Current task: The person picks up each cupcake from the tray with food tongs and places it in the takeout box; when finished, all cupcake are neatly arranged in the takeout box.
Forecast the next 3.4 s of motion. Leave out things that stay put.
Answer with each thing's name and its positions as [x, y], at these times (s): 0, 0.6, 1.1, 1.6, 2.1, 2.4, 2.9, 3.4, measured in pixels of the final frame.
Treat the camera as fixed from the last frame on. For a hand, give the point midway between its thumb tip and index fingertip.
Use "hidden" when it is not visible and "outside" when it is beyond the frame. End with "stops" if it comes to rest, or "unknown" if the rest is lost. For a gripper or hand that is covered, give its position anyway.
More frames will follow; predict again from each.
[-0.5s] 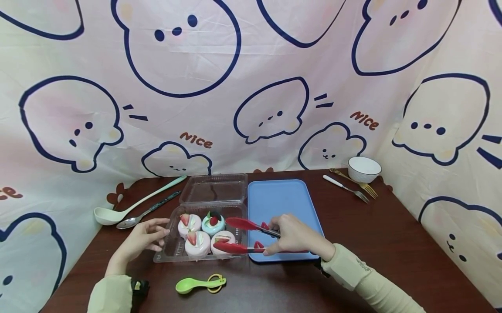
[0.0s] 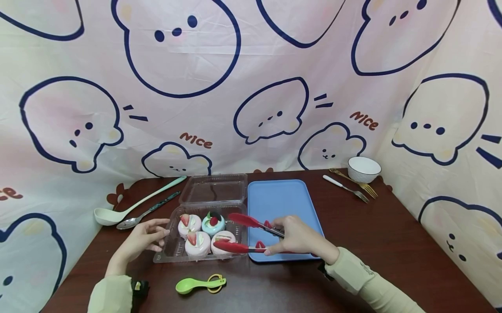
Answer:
red food tongs: [259, 249] [277, 227] [317, 208] [340, 212] [344, 215] [345, 217] [346, 219] [347, 223]
right hand: [261, 243] [283, 218] [323, 204] [349, 209] [352, 214] [354, 217] stops

